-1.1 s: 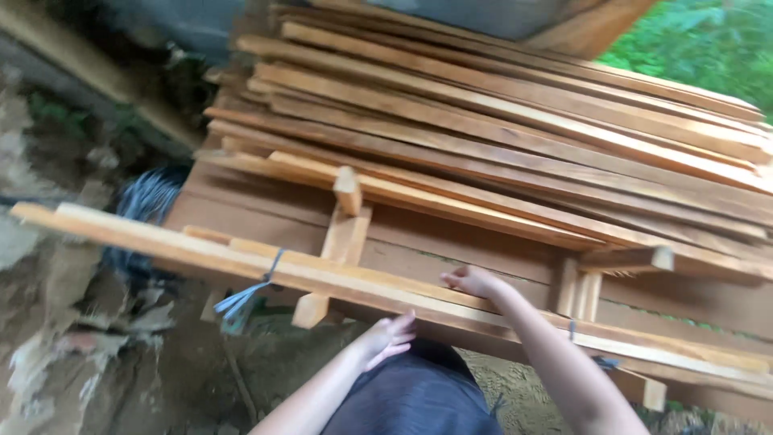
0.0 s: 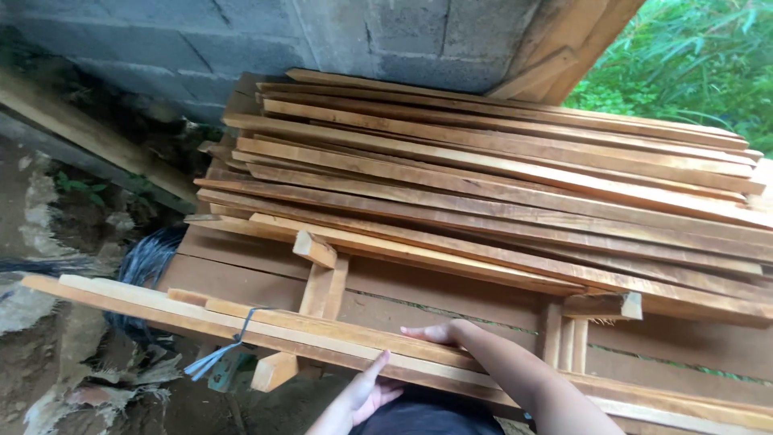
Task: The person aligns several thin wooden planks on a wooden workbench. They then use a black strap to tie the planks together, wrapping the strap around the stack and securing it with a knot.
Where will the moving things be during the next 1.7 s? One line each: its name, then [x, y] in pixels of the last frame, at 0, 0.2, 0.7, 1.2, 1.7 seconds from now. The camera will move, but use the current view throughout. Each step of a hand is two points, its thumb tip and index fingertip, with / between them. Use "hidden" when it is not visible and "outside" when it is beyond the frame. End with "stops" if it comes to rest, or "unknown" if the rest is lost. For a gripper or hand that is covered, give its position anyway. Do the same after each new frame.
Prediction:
strap-tied bundle of wooden planks: [405, 358] [402, 354] [396, 318] [405, 314] [407, 320]
left hand: [386, 353]/[393, 361] [385, 350]/[400, 361] [387, 321]/[398, 322] [421, 351]/[403, 361] [453, 367]/[483, 316]
right hand: [403, 327]/[416, 340] [404, 326]/[422, 340] [405, 297]/[427, 297] [439, 303]/[438, 298] [554, 358]/[513, 356]

